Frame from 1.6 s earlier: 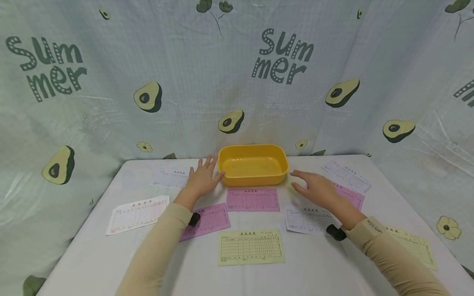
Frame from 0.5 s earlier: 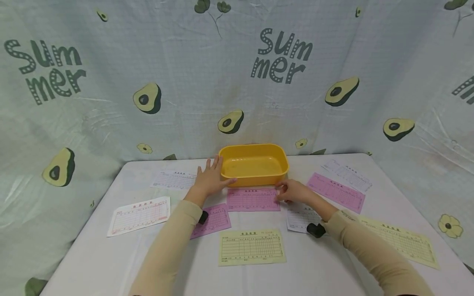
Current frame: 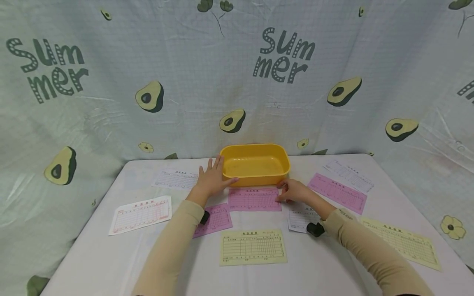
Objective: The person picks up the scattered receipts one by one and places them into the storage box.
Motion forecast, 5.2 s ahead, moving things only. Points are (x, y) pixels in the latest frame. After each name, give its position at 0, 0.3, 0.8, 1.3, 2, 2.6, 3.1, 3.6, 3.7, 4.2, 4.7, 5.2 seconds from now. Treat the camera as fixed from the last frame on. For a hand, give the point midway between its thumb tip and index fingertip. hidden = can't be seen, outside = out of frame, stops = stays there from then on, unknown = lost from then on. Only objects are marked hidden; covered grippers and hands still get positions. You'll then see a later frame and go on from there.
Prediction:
pink receipt: (255, 200) (255, 200) (254, 199) (255, 199) (254, 198) (263, 194) (275, 190) (279, 176) (279, 173) (273, 163) (266, 159) (258, 160)
right hand: (274, 193) (274, 194) (274, 194) (273, 196) (271, 190) (282, 184) (294, 180) (300, 167) (299, 165) (293, 156) (285, 152) (277, 151)

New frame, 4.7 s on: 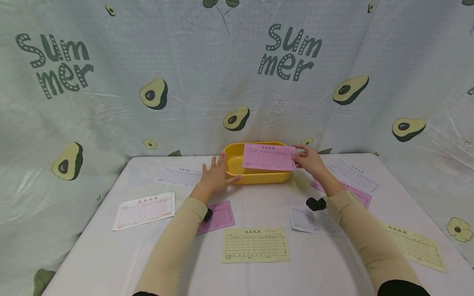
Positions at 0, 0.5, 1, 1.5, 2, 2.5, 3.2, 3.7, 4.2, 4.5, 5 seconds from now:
pink receipt: (270, 158) (262, 159) (257, 159) (257, 162) (256, 163) stops
right hand: (289, 151) (281, 150) (274, 149) (271, 151) (270, 154) (271, 153) (273, 154) (278, 169) (278, 194) (277, 213) (280, 228)

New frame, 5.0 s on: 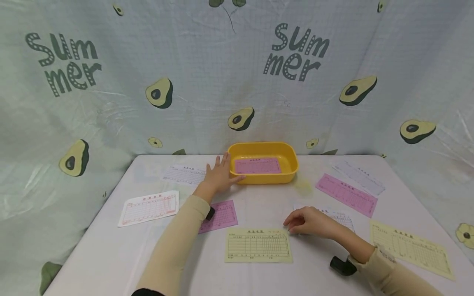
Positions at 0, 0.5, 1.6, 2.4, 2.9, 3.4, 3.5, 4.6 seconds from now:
yellow receipt: (258, 245) (258, 245) (258, 246) (258, 245) (259, 244) (265, 232) (266, 229) (274, 185)
right hand: (283, 230) (280, 238) (275, 240) (275, 233) (278, 227) (284, 216) (286, 213) (296, 177)

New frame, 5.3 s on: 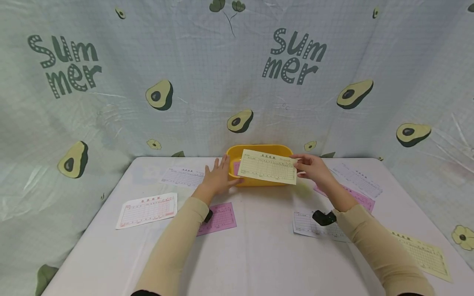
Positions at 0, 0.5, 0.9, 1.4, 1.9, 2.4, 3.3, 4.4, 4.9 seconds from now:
yellow receipt: (267, 167) (265, 161) (263, 160) (259, 160) (257, 163) (258, 166) stops
right hand: (289, 161) (285, 154) (282, 151) (276, 149) (272, 151) (272, 152) (274, 148) (302, 147) (324, 152)

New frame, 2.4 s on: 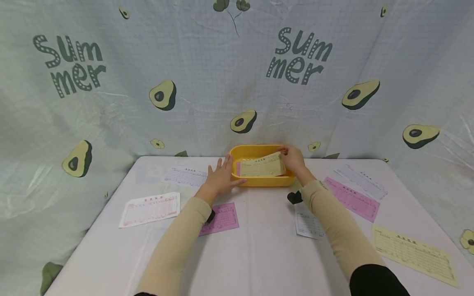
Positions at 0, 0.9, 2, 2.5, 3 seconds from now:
right hand: (276, 152) (277, 149) (306, 148) (328, 152) (354, 159)

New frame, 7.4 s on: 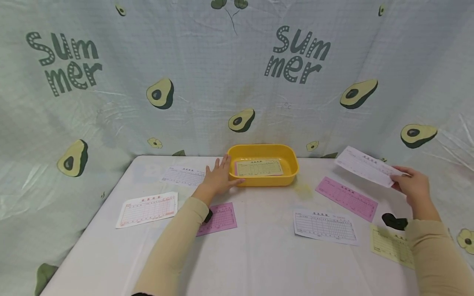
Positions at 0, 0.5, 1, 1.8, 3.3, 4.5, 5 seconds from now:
white receipt: (367, 167) (361, 160) (341, 159) (306, 155) (265, 160) (259, 169) (259, 169)
right hand: (389, 173) (385, 164) (363, 157) (324, 150) (279, 150) (275, 152) (281, 149)

